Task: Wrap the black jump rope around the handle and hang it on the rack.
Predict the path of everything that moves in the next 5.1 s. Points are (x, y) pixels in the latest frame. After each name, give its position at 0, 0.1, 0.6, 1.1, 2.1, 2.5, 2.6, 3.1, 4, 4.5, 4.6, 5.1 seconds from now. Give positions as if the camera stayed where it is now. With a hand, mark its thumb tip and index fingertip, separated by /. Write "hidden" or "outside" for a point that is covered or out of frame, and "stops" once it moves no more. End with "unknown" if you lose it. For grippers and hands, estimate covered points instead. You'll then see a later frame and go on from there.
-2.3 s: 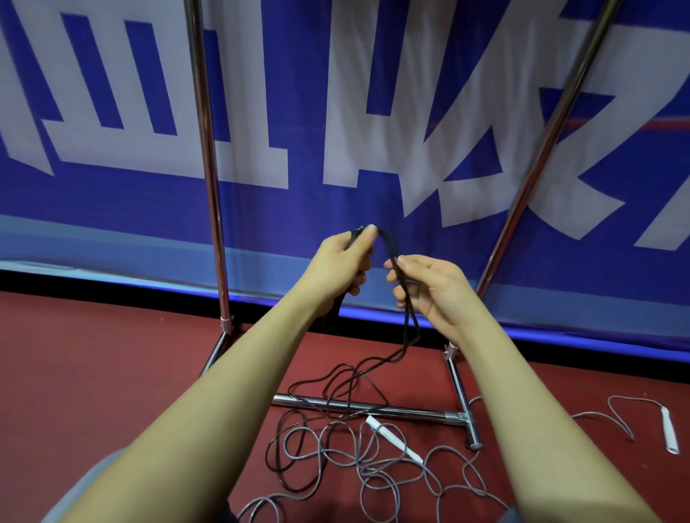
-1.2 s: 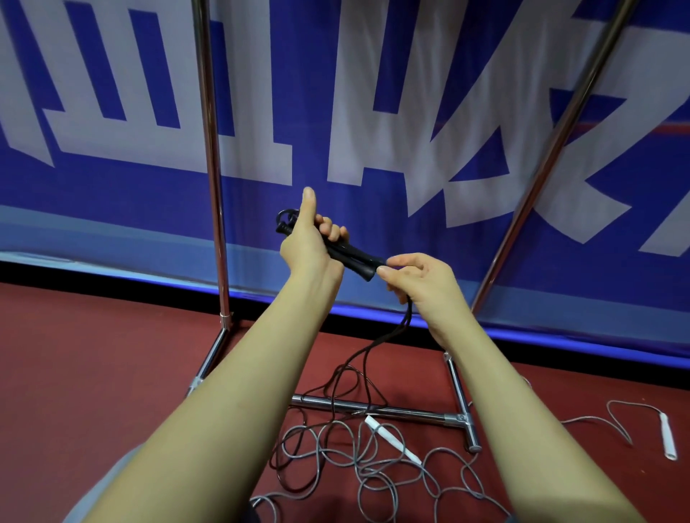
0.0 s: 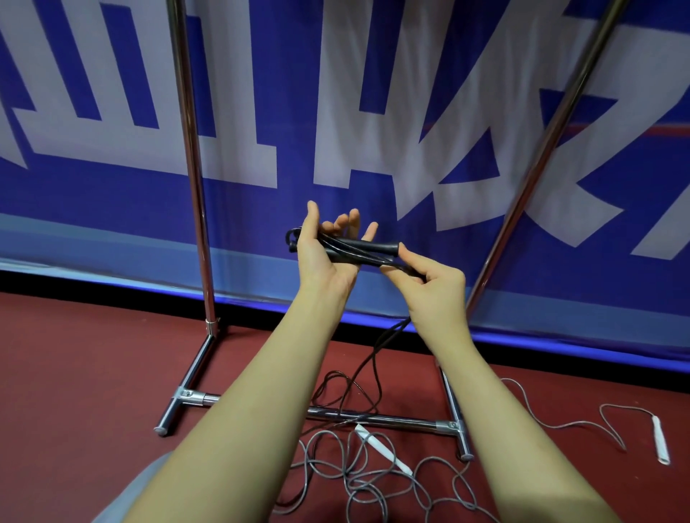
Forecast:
black jump rope: (350, 250) (351, 253) (340, 250) (331, 257) (373, 279) (375, 287) (374, 287) (365, 277) (375, 275) (380, 275) (379, 274) (379, 269)
left hand: (318, 201)/(333, 225) (318, 204)/(331, 228) (304, 188)/(315, 227) (304, 181)/(301, 232) (355, 257)/(351, 221) (366, 291)/(375, 261) (367, 295)/(377, 264) (364, 286)/(378, 248) (378, 284)/(376, 263) (382, 284)/(396, 255) (382, 281)/(394, 254) (379, 275)/(392, 249)
right hand: (384, 266)/(398, 241) (383, 267)/(393, 243) (384, 267)/(376, 258) (365, 277)/(353, 282) (388, 280)/(386, 286) (392, 273)/(379, 287) (397, 267)/(380, 285) (395, 279)/(387, 285) (411, 254)/(407, 244) (417, 257)/(411, 253) stops

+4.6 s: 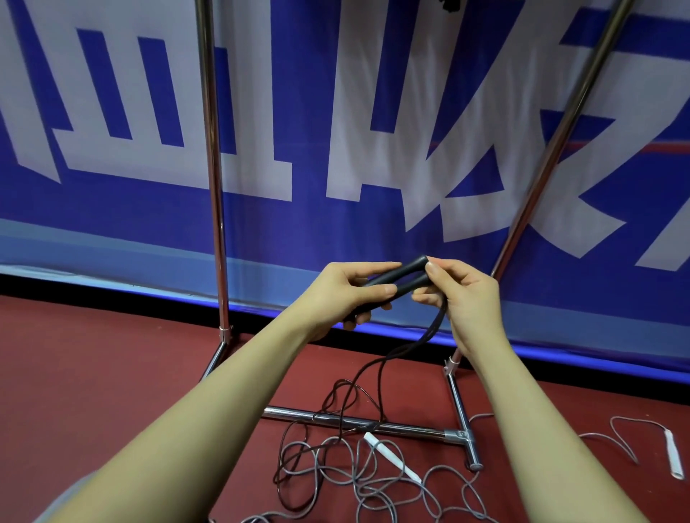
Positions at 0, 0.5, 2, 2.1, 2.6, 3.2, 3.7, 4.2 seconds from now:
black jump rope: (390, 281) (390, 277) (410, 296) (411, 298) (414, 295) (382, 275) (367, 281) (410, 316)
left hand: (393, 288)/(404, 263) (390, 282)/(403, 258) (407, 310)/(404, 291) (407, 312)/(406, 291) (408, 305)/(414, 286) (383, 285)/(376, 273) (366, 291)/(364, 280) (396, 328)/(402, 309)
right hand: (428, 265)/(421, 260) (427, 262)/(418, 258) (438, 262)/(433, 276) (439, 262)/(436, 278) (444, 255)/(432, 270) (408, 297)/(394, 302) (398, 301)/(392, 298) (434, 262)/(432, 292)

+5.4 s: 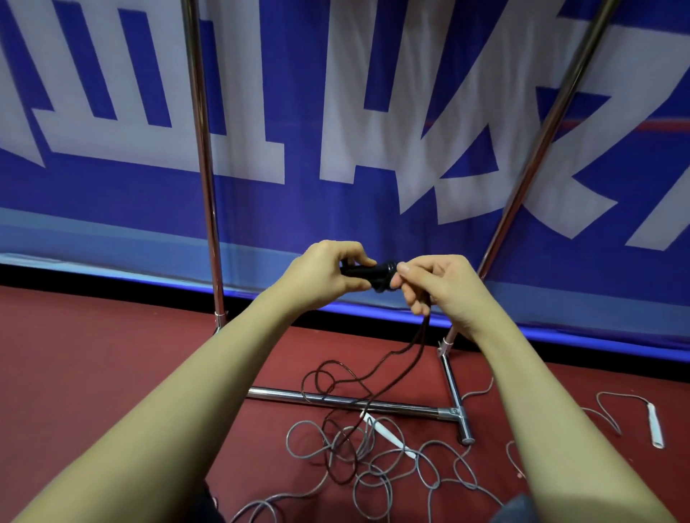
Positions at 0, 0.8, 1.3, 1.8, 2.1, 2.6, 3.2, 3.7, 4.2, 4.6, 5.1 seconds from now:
black jump rope: (372, 275) (403, 227) (377, 242) (369, 276) (388, 314) (410, 231) (385, 241) (366, 250) (363, 295) (401, 301) (396, 232)
left hand: (371, 284)/(375, 271) (396, 250)/(396, 232) (372, 255)/(373, 241) (363, 283)/(369, 270) (368, 318)/(380, 306) (397, 255)/(388, 242) (373, 256)/(364, 248) (357, 263)/(355, 254) (345, 302)/(348, 291) (371, 310)/(375, 295) (391, 255)/(381, 243)
right hand: (397, 265)/(391, 285) (416, 249)/(404, 256) (380, 279)/(375, 285) (392, 272)/(380, 279) (400, 264)/(407, 288) (412, 251)/(404, 272) (381, 281)/(374, 296) (369, 282)/(355, 294) (378, 277)/(377, 296) (402, 255)/(408, 277) (395, 260)/(378, 281)

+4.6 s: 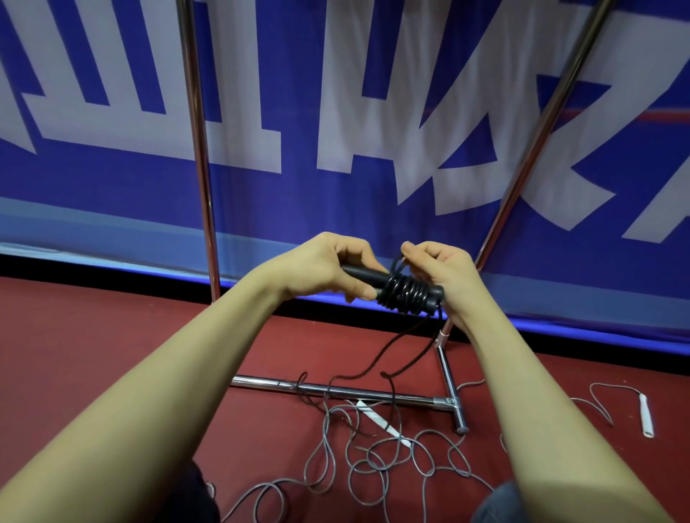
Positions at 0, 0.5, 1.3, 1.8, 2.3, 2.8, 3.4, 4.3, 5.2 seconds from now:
black jump rope: (397, 290) (393, 221) (360, 224) (375, 269) (408, 284) (398, 218) (373, 229) (385, 290) (397, 261)
left hand: (367, 299)/(371, 284) (388, 244)/(378, 231) (349, 244)/(342, 236) (361, 278)/(368, 264) (386, 299)/(392, 274) (387, 235)/(377, 227) (365, 242)/(349, 236) (361, 289)/(367, 277) (387, 233)/(364, 198)
right hand: (399, 244)/(404, 267) (392, 250)/(375, 271) (374, 260)/(357, 259) (384, 251)/(387, 276) (404, 240)/(415, 250) (399, 253)/(388, 267) (374, 272)/(366, 274) (394, 256)/(395, 279) (416, 223)/(408, 246)

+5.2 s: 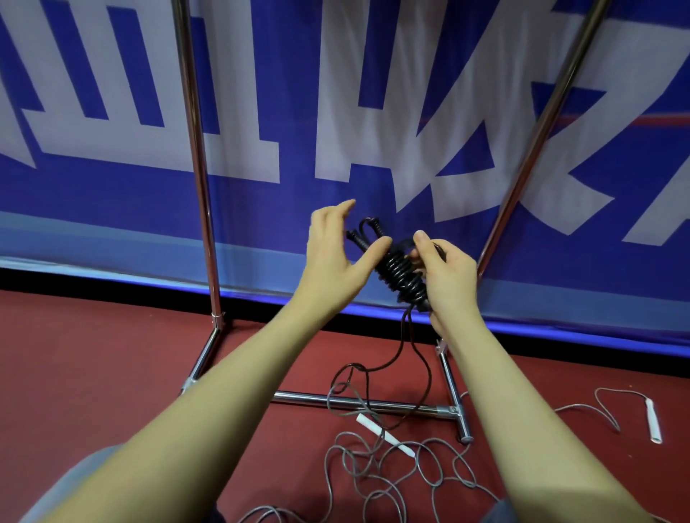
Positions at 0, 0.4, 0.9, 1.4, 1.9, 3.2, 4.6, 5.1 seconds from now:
black jump rope: (397, 270) (390, 242) (380, 228) (386, 242) (384, 237) (385, 232) (378, 233) (389, 238)
left hand: (386, 242)/(362, 207) (405, 267)/(379, 234) (364, 246)/(361, 211) (388, 265)/(378, 215) (382, 243)/(382, 221) (389, 249)/(384, 205) (375, 241)/(370, 194) (391, 259)/(379, 216)
right hand: (415, 232)/(408, 254) (422, 233)/(408, 245) (402, 237)/(390, 239) (400, 247)/(393, 244) (402, 248)/(393, 244) (407, 250)/(402, 243) (395, 248)/(383, 261) (406, 244)/(402, 264)

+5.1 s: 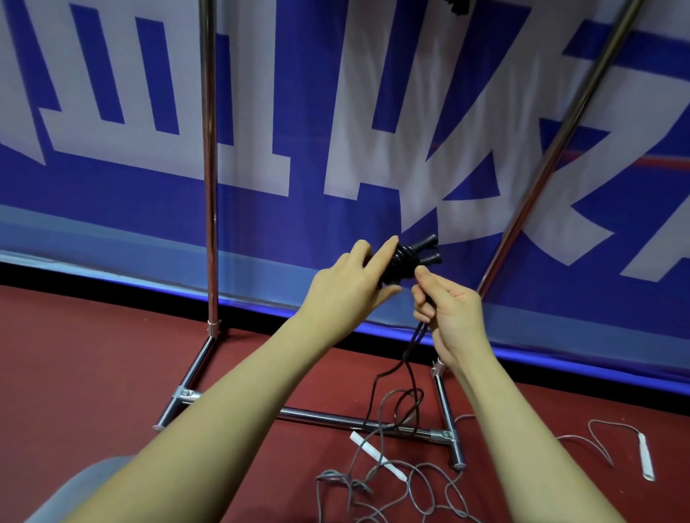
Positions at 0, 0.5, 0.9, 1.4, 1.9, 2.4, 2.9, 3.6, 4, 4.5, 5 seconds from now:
black jump rope: (399, 262) (395, 253) (398, 260) (395, 244) (410, 246) (407, 236) (409, 251) (411, 248) (409, 255) (406, 252) (406, 241)
left hand: (399, 283)/(389, 239) (392, 267)/(395, 230) (399, 276)/(390, 228) (396, 264)/(396, 223) (397, 251)/(400, 211) (400, 250)/(398, 207) (406, 271)/(397, 228) (415, 274)/(406, 224) (400, 263)/(399, 229) (410, 270)/(392, 229) (400, 258)/(397, 216)
right hand: (415, 269)/(411, 288) (416, 275)/(405, 258) (413, 283)/(410, 262) (417, 274)/(421, 279) (426, 270)/(428, 275) (425, 265)/(413, 247) (431, 265)/(425, 281) (429, 261)/(417, 276) (425, 272)/(414, 259) (429, 265)/(415, 257) (422, 271)/(416, 248)

